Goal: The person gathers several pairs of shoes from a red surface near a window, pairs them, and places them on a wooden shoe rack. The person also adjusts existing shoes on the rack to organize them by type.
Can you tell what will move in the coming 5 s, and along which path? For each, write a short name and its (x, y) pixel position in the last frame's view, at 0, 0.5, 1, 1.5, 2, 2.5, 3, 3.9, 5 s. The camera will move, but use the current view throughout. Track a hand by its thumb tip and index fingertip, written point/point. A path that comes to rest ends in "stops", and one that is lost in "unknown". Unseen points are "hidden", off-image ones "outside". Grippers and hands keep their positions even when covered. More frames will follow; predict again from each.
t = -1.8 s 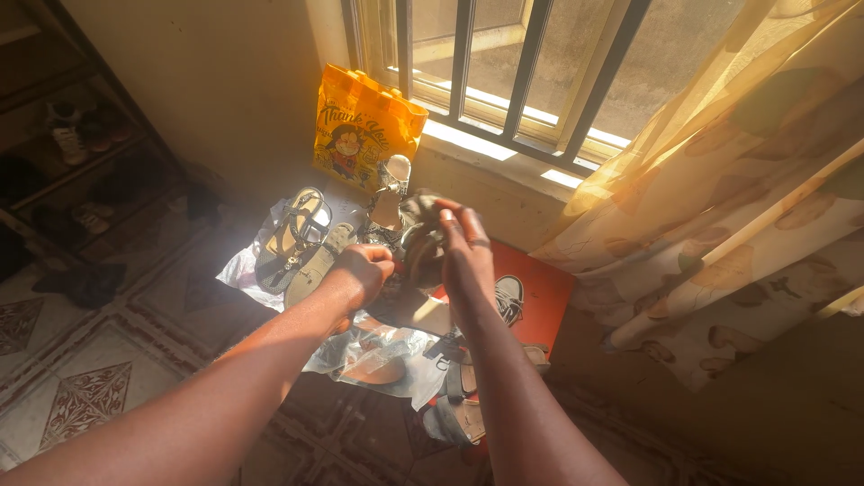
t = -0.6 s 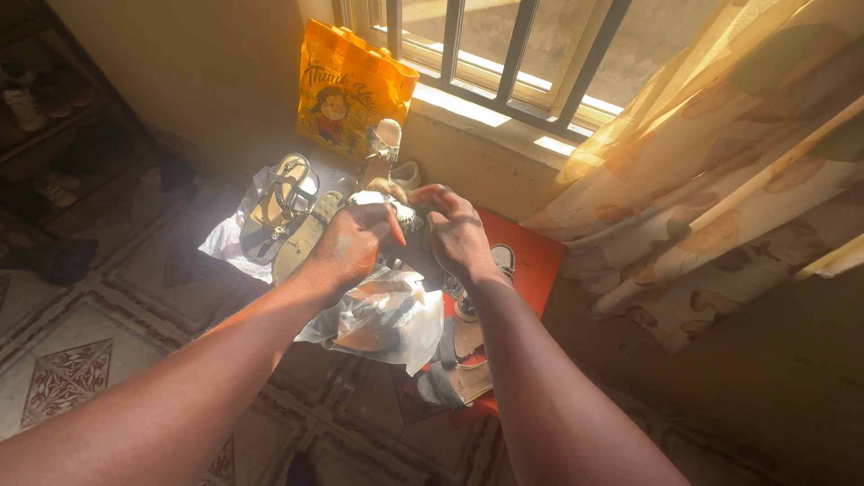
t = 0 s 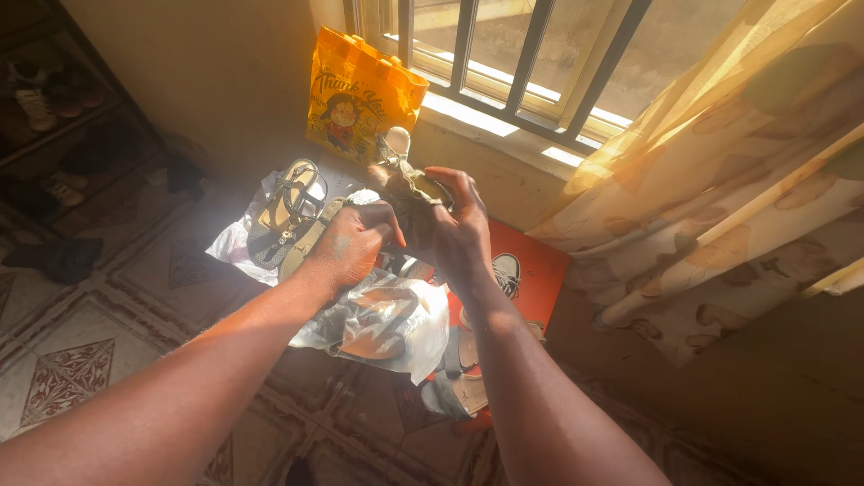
snakeskin block-heel sandal: (412, 232) (411, 257) (416, 251) (424, 260) (428, 267) (432, 248) (430, 241) (415, 271) (403, 240)
olive cleaning rag: (421, 200) (440, 247) (439, 239) (447, 247) (473, 282) (477, 277) (463, 251) (480, 271) (424, 230)
left hand: (390, 236)/(405, 244) (387, 235)/(406, 242) (390, 234)/(413, 239) (406, 243)/(432, 248) (393, 236)/(417, 238) (372, 221)/(383, 208) (392, 237)/(397, 240) (394, 232)/(406, 251) (354, 188)/(385, 207)
right hand: (439, 219)/(424, 175) (457, 255)/(439, 242) (448, 241)/(432, 224) (450, 247)/(437, 225) (473, 265)/(464, 262) (504, 246)/(492, 241) (484, 233)/(490, 219) (471, 254)/(483, 268) (411, 256)/(410, 244)

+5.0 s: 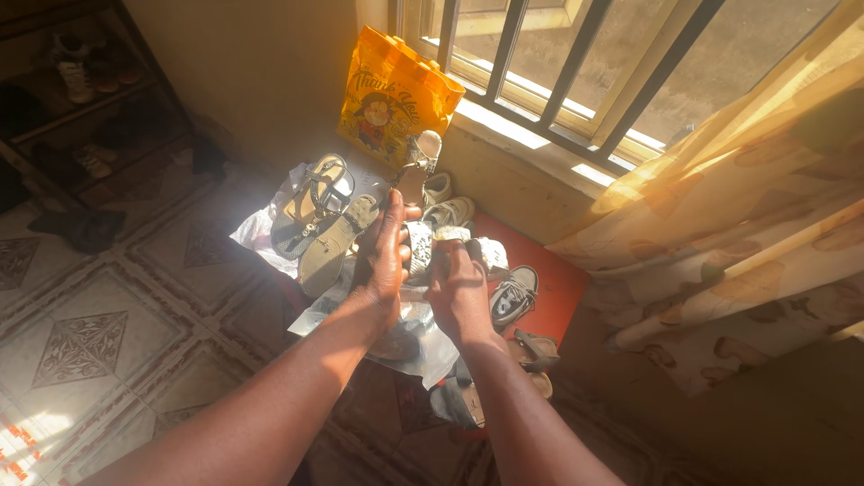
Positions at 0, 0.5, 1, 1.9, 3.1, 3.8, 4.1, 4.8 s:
snakeskin block-heel sandal: (435, 252) (443, 259) (466, 257) (458, 212) (475, 211) (466, 224) (456, 262) (409, 243)
olive cleaning rag: (452, 243) (463, 251) (467, 253) (453, 250) (445, 296) (430, 303) (423, 301) (421, 297)
left hand: (393, 198)/(417, 217) (395, 208)/(427, 225) (390, 203)/(426, 220) (358, 212)/(395, 237) (361, 215)/(416, 225) (366, 223)/(406, 229) (396, 225)/(414, 230) (460, 237)/(436, 235)
right hand: (438, 268)/(437, 256) (475, 289)/(471, 268) (466, 292)/(458, 267) (453, 285)/(453, 270) (469, 281)/(433, 273) (463, 282)/(431, 280) (441, 257)/(438, 270) (445, 254)/(442, 254)

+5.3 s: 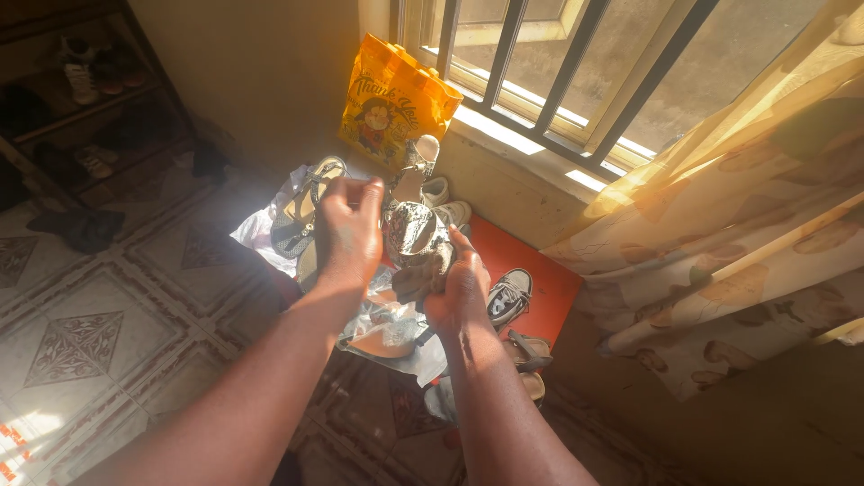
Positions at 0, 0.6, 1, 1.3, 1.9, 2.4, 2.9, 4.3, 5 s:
snakeskin block-heel sandal: (413, 235) (399, 270) (406, 254) (411, 245) (409, 275) (414, 278) (433, 274) (408, 275) (405, 302)
olive cleaning rag: (416, 279) (429, 257) (429, 287) (432, 290) (422, 253) (388, 263) (391, 268) (434, 230) (416, 259)
left hand: (373, 181)/(375, 196) (406, 222)/(414, 249) (427, 239)/(391, 251) (415, 244)/(384, 240) (410, 292)/(397, 273) (413, 292)/(403, 279) (423, 293)/(406, 272) (407, 290)/(399, 271) (415, 297)/(395, 280)
right hand: (456, 232)/(455, 241) (420, 240)/(420, 238) (425, 251)/(426, 249) (426, 262)/(421, 258) (403, 244)/(428, 236) (399, 272)/(399, 260) (394, 281)/(388, 275) (420, 253)/(419, 255) (406, 284)/(404, 271)

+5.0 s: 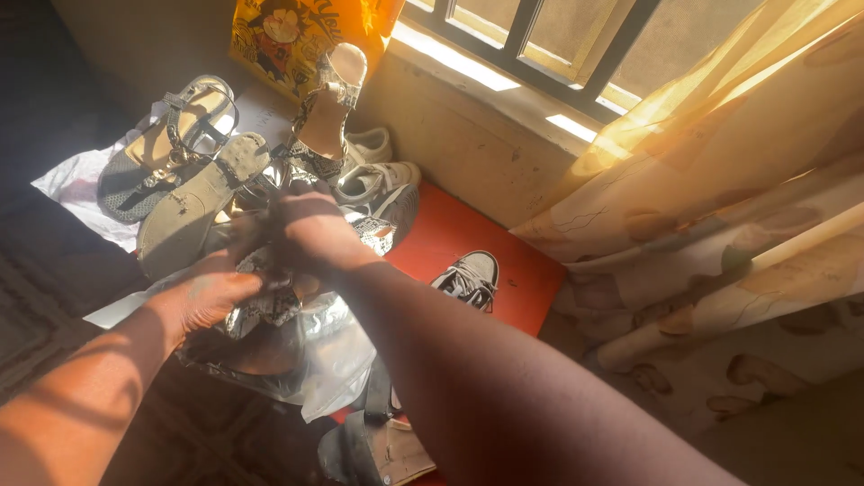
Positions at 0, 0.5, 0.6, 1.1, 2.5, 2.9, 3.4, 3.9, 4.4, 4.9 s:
snakeskin block-heel sandal: (277, 286) (292, 259) (292, 270) (350, 335) (342, 345) (344, 338) (360, 225) outside hidden hidden
olive cleaning rag: (286, 216) (305, 193) (310, 197) (347, 273) (349, 285) (361, 286) (399, 191) (463, 240) (302, 309) hidden
left hand: (287, 278)/(269, 254) (298, 254)/(275, 230) (287, 267)/(301, 225) (351, 345)/(361, 300) (364, 334)/(332, 296) (365, 324)/(334, 289) (374, 298)/(316, 211) unknown
right hand: (263, 255)/(267, 236) (306, 241)/(299, 178) (306, 218)/(308, 184) (337, 286)/(343, 286) (334, 304)/(354, 299) (345, 325)/(368, 296) (444, 227)/(440, 179) (412, 169)/(404, 191) (237, 102)/(232, 60) unknown

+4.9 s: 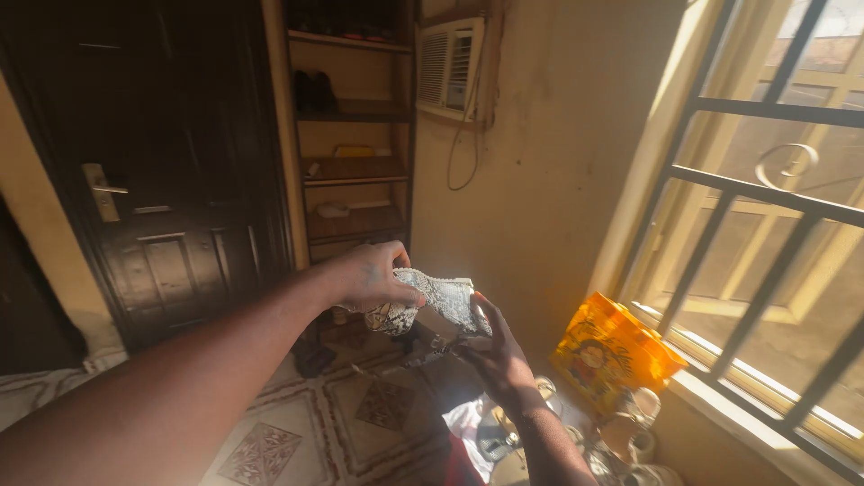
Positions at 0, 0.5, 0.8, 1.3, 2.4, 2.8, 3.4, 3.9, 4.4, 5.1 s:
snakeskin block-heel sandal: (425, 302) (363, 226) (337, 195) (326, 157) (353, 66) (360, 61) (375, 75) (380, 91) (390, 105) (383, 111)
left hand: (416, 304)/(400, 275) (346, 199)/(325, 177) (311, 210)/(295, 155) (296, 177)/(295, 131) (362, 87)/(340, 60) (366, 76)/(351, 54) (343, 80)/(343, 70) (376, 103)/(374, 96) (391, 117)/(389, 112) (380, 125)/(381, 123)
right hand: (459, 356)/(475, 297) (385, 245)/(393, 228) (362, 216)/(376, 187) (362, 177)/(359, 148) (351, 64)/(353, 62) (359, 60)/(363, 65) (377, 93)/(382, 74) (388, 111)/(387, 97) (393, 127)/(394, 114) (384, 126)/(392, 112)

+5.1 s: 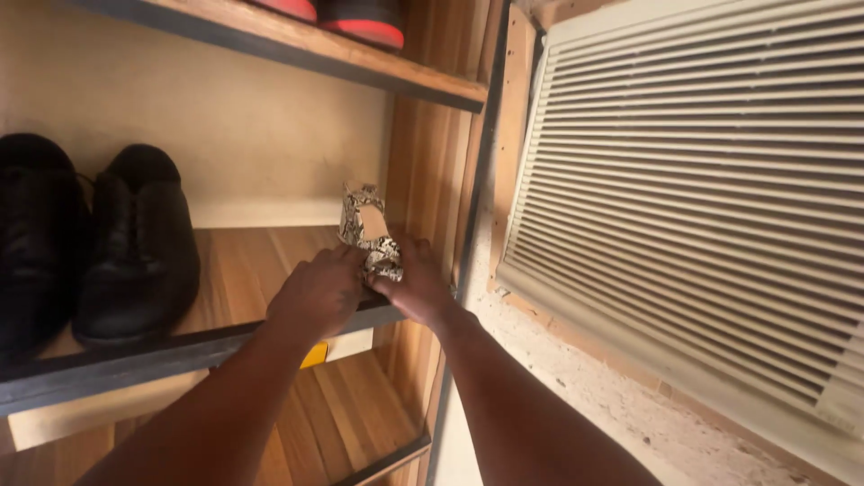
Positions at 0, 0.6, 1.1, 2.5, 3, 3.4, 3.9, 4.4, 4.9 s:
snakeskin block-heel sandal: (370, 236) (393, 233) (410, 237) (401, 235) (394, 227) (413, 250) stops
black lace-up shoe: (30, 243) (30, 243) (30, 243) (30, 243) (30, 243) (30, 243) (30, 243) (30, 243) (59, 236)
left hand: (359, 281)/(363, 266) (373, 298)/(385, 275) (362, 307)/(370, 277) (370, 307)/(377, 286) (373, 300)/(379, 277) (358, 310)/(356, 265) (347, 281)/(343, 255) (122, 279)/(84, 231) (103, 329)/(113, 284)
right hand: (370, 283)/(394, 231) (398, 290)/(408, 256) (411, 291)/(421, 258) (391, 310)/(383, 261) (380, 286)/(391, 272) (370, 321)/(376, 280) (364, 293)/(366, 281) (369, 293)/(356, 275) (130, 303)/(204, 264)

